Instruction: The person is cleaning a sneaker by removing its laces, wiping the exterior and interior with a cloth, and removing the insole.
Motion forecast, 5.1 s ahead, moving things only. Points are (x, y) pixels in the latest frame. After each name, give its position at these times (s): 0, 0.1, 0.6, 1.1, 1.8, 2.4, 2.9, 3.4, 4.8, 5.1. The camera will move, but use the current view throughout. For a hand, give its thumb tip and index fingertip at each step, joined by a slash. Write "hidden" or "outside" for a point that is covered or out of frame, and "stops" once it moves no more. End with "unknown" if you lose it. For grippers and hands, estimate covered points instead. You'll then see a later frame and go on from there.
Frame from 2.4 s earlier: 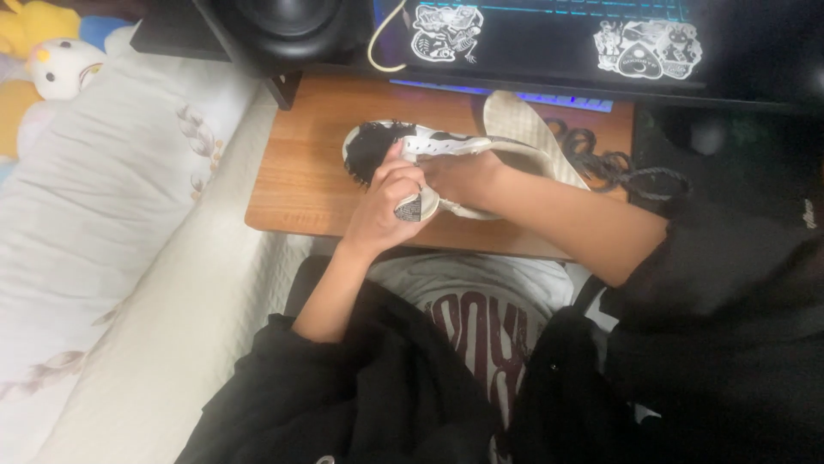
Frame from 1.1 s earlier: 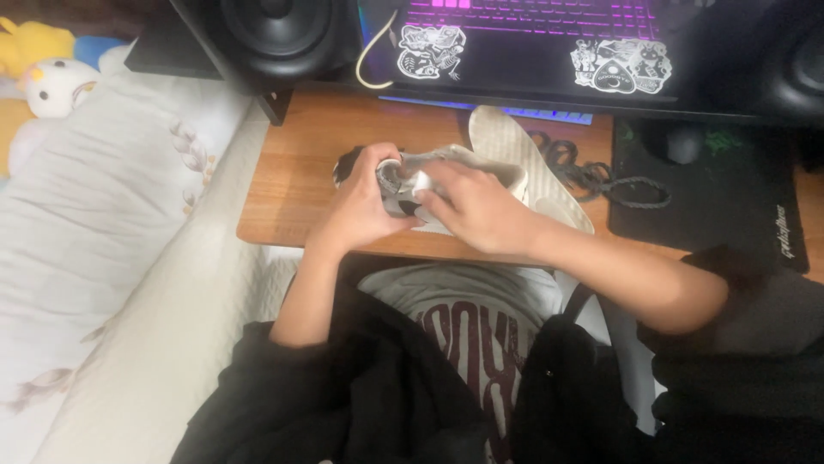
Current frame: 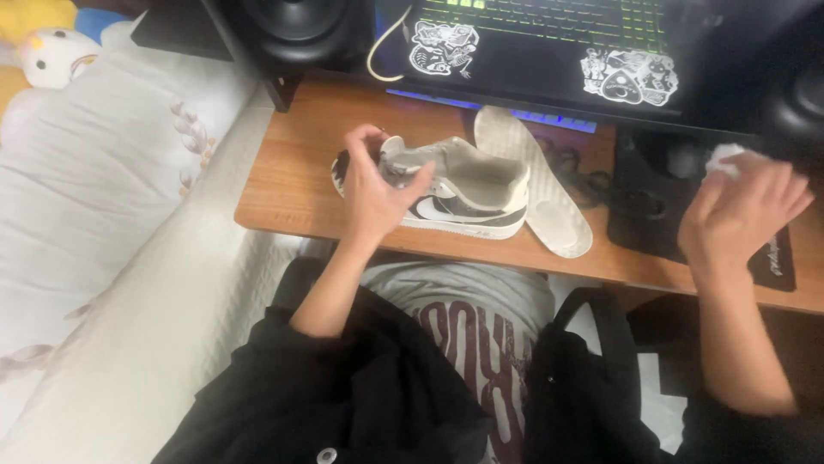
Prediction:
black and white sneaker: (434, 189) (434, 189) (440, 186) (436, 188) (435, 212) stops
beige insole: (536, 180) (536, 180) (536, 180) (601, 176) (528, 180) (462, 186) (465, 193) (459, 199) (459, 209) (457, 207)
white cloth wipe: (729, 160) (732, 179) (696, 213) stops
left hand: (431, 168)/(381, 136) (422, 165)/(385, 143) (388, 157)/(382, 139) (381, 157)/(383, 150) (395, 172)/(396, 164) (407, 176)/(398, 162) (408, 174)/(399, 166) (408, 173)/(395, 163) stops
right hand: (719, 173)/(740, 164) (697, 194)/(726, 177) (514, 237)/(559, 165) (624, 242)/(648, 188) (534, 228)/(566, 160) (473, 232)/(485, 166) (473, 236)/(492, 175) (480, 241)/(483, 197) (496, 271)/(511, 246) (485, 274)/(501, 247)

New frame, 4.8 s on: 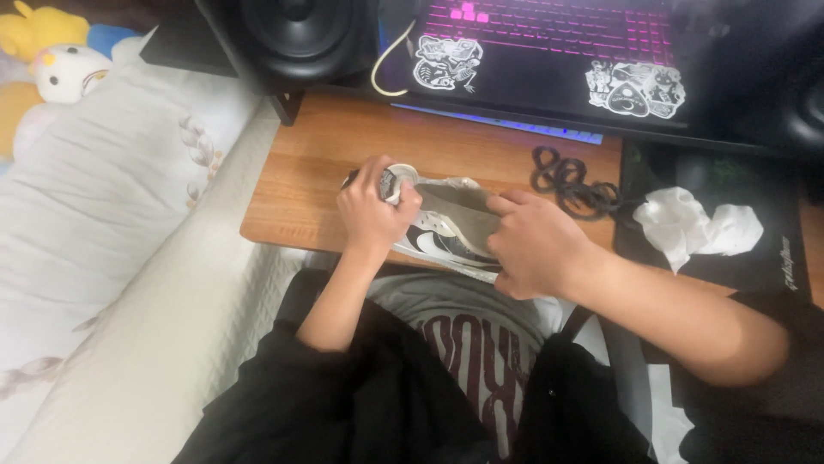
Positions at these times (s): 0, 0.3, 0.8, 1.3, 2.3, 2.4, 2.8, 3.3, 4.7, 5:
black and white sneaker: (438, 226) (437, 223) (439, 220) (438, 220) (418, 199) (416, 198) (418, 198) (415, 198) (377, 181) (377, 181)
beige insole: (463, 222) (462, 219) (462, 214) (460, 215) (443, 205) (444, 203) (442, 201) (438, 195) hidden hidden
black shoelace: (575, 188) (575, 188) (575, 188) (575, 188) (575, 188) (575, 188) (575, 188) (575, 188) (590, 183) (585, 205)
left hand: (412, 184)/(397, 169) (413, 183)/(398, 169) (408, 184)/(396, 167) (409, 183)/(398, 170) (374, 128)/(365, 115) (371, 134)/(369, 127) (410, 154)/(405, 146) (423, 194)/(400, 164) (550, 245)/(551, 198) (530, 239)/(541, 237)
right hand: (502, 281)/(517, 256) (491, 284)/(507, 257) (499, 282)/(488, 238) (507, 272)/(513, 253) (453, 258)/(464, 238) (464, 251)/(468, 229) (455, 254)/(465, 227) (469, 243)/(485, 226) (569, 223)/(571, 208) (623, 238)/(642, 196)

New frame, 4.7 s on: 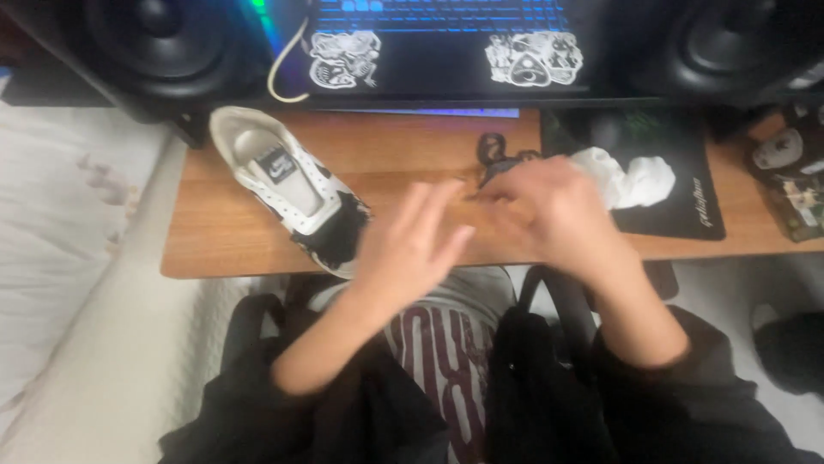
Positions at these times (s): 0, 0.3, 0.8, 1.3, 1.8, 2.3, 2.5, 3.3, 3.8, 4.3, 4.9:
white cloth wipe: (624, 179) (624, 179) (587, 129) (422, 179) (447, 174) (455, 170) (449, 186) (436, 212) (442, 217) (442, 206) (438, 203)
black shoelace: (498, 164) (503, 184) (504, 184) (489, 194) (503, 179) (522, 176) (524, 175) (516, 175) stops
left hand: (471, 232)/(462, 185) (455, 227)/(465, 223) (464, 230)/(472, 263) (437, 204)/(456, 169) (445, 193)/(443, 158) (445, 173)/(423, 160) (413, 213)/(436, 189) (427, 220)/(427, 206) (430, 230)/(433, 210) (421, 231)/(424, 209) (409, 227)/(422, 209)
right hand: (483, 207)/(483, 192) (538, 212)/(549, 168) (582, 146)/(600, 114) (487, 208)/(478, 150) (530, 184)/(519, 189) (475, 193)/(464, 201) (459, 197)/(452, 209) (447, 211)/(444, 203) (447, 233)/(430, 230) (448, 230)/(458, 226) (435, 225)/(434, 213)

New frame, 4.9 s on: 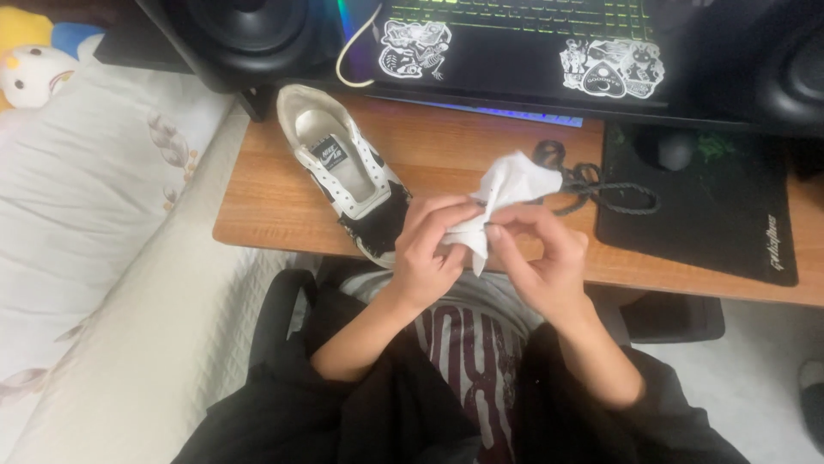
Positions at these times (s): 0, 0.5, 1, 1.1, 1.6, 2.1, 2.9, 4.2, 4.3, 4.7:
white cloth wipe: (497, 204) (482, 212) (469, 199) (465, 201) (468, 206) (465, 198) (471, 208) (471, 203) (474, 204) (468, 207)
black shoelace: (582, 184) (546, 182) (544, 191) (551, 181) (559, 194) (556, 188) (551, 190) (536, 198) (534, 195) (529, 199)
left hand: (461, 224)/(480, 208) (460, 214)/(471, 197) (448, 206)/(460, 191) (444, 210)/(456, 195) (449, 210)/(460, 199) (442, 204)/(454, 197) (454, 213)/(464, 203) stops
right hand: (491, 226)/(492, 213) (550, 186)/(548, 186) (520, 215)/(544, 191) (504, 216)/(505, 190) (545, 210)/(532, 219) (497, 213)/(508, 209) (624, 181)/(598, 201) (583, 188)/(583, 208) (515, 234)/(536, 195) (494, 232)/(521, 236)

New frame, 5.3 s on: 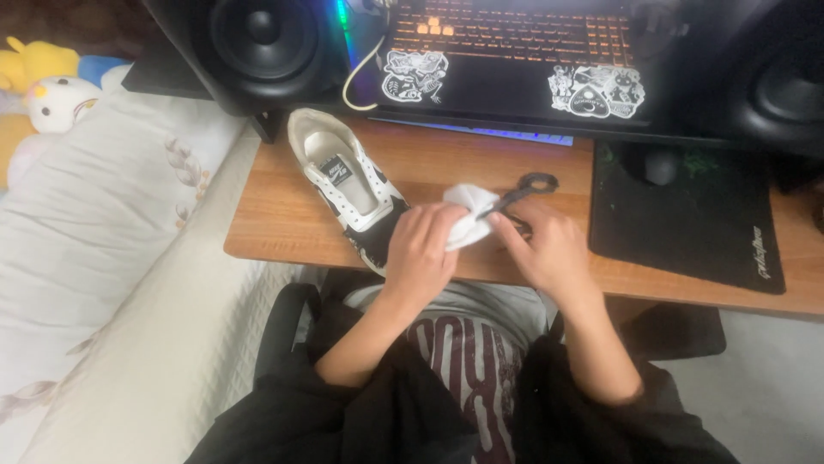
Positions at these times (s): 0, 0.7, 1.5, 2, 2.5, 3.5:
black shoelace: (518, 198) (506, 213) (520, 242) (549, 198) (516, 226) (552, 217)
left hand: (455, 225)/(466, 213) (447, 223)/(456, 210) (452, 228)/(463, 216) (450, 228)/(460, 215) (453, 229)/(464, 218) (426, 227)/(452, 211)
right hand: (493, 219)/(505, 215) (531, 204)/(539, 215) (541, 200)/(493, 269) (548, 201)/(562, 195) (500, 231)/(511, 233) (573, 203)/(567, 228)

